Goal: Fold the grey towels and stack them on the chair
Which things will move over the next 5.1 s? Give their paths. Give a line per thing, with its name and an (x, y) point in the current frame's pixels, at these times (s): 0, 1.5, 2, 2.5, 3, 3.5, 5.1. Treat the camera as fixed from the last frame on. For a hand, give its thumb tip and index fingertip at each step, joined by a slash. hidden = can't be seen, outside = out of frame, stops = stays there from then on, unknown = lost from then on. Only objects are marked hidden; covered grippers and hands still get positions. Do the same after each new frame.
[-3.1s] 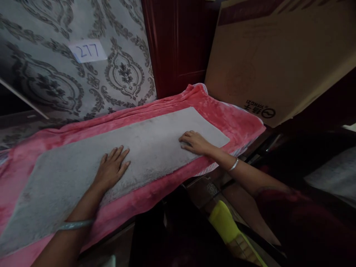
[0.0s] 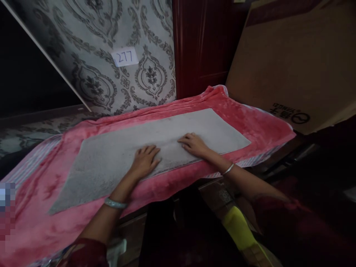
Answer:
right hand: (183, 146)/(178, 142) (206, 114)/(207, 111) (189, 140)/(186, 132) (210, 138)/(207, 132) (203, 146)/(199, 140) (180, 174)/(174, 162) (212, 154)/(208, 144)

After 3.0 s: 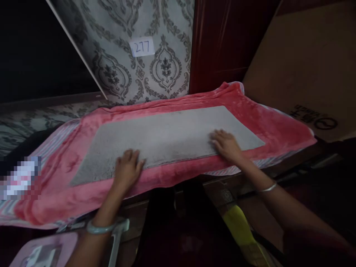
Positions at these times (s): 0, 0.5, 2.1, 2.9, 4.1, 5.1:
left hand: (144, 160)/(141, 151) (172, 173)/(172, 158) (115, 150)/(115, 144) (129, 137)/(130, 132) (132, 132)/(134, 122) (129, 133)/(130, 127)
right hand: (212, 142)/(208, 136) (186, 166)/(181, 154) (220, 150)/(216, 140) (218, 151)/(214, 139) (231, 131)/(225, 125) (197, 124)/(195, 118)

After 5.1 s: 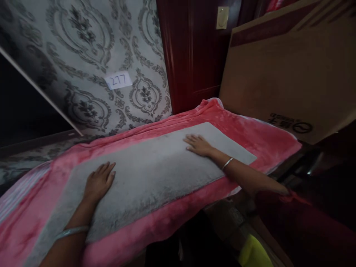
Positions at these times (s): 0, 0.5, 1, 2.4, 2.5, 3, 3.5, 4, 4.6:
grey towel: (153, 171) (153, 171) (153, 171) (153, 171) (153, 171) (159, 178) (167, 173) (179, 162) (182, 162)
left hand: (112, 173)/(113, 164) (138, 158)/(138, 150) (95, 164)/(94, 159) (66, 210)/(61, 206) (62, 213)/(57, 214) (58, 222)/(58, 229) (92, 178)/(100, 174) (153, 183)/(154, 173) (120, 184)/(120, 177)
right hand: (187, 148)/(184, 140) (169, 147)/(166, 141) unknown

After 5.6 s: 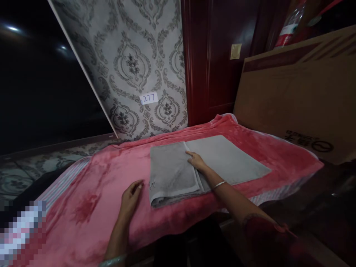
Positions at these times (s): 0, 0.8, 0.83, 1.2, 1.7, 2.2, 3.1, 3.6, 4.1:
left hand: (143, 185)/(143, 182) (143, 185)/(144, 182) (143, 185)/(144, 182) (143, 185)/(143, 182) (142, 185)/(143, 183) (142, 185)/(144, 182) (179, 188)/(178, 174) (184, 195)/(184, 178) (185, 198)/(184, 178)
right hand: (189, 160)/(185, 151) (197, 165)/(194, 154) (197, 165)/(195, 154) (195, 165)/(193, 154) (190, 156)/(189, 147) (189, 156)/(187, 149) (174, 161)/(171, 158) (162, 163)/(158, 157) (154, 160)/(151, 154)

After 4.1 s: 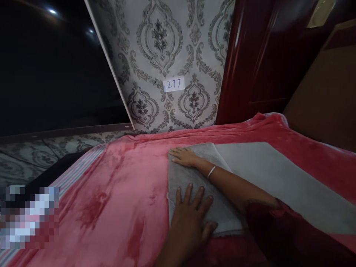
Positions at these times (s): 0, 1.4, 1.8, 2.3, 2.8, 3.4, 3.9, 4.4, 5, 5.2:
grey towel: (236, 182) (236, 182) (239, 182) (238, 180) (237, 182) (244, 185) (244, 185) (243, 186) (242, 183) (217, 197)
left hand: (213, 226)/(214, 198) (193, 213)/(195, 215) (176, 208)/(171, 193) (175, 200)/(168, 184) (180, 203)/(166, 181) (175, 193)/(166, 178) (171, 191)/(159, 178) (175, 172)/(171, 167) (173, 156)/(171, 151) (151, 163)/(151, 156)
right hand: (171, 160)/(168, 152) (221, 265)/(205, 228) (249, 219)/(241, 195) (251, 223)/(242, 202) (248, 227)/(242, 202) (249, 228)/(236, 198) (248, 227)/(230, 202) (247, 223)/(228, 199) (247, 198)/(226, 180) (214, 219)/(198, 204)

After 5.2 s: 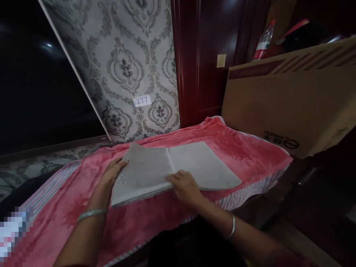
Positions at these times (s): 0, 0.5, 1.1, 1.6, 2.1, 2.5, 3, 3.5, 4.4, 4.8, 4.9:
grey towel: (172, 171) (169, 177) (168, 179) (168, 179) (168, 179) (169, 176) (168, 177) (169, 175) (170, 179) stops
left hand: (130, 163)/(129, 160) (139, 165)/(135, 156) (162, 165)/(159, 158) (163, 165)/(160, 158) (164, 164)/(160, 158) (164, 165)/(160, 158) (164, 164)/(160, 158) (165, 163)/(161, 157) (164, 165)/(160, 158) stops
right hand: (175, 187)/(165, 182) (162, 189)/(160, 177) (182, 156)/(180, 150) (194, 146)/(195, 142) (198, 142)/(200, 142) (199, 142)/(199, 142) (205, 147)/(205, 146) (217, 163)/(216, 156) (220, 168)/(219, 163) (191, 172)/(189, 163) (190, 172)/(189, 163)

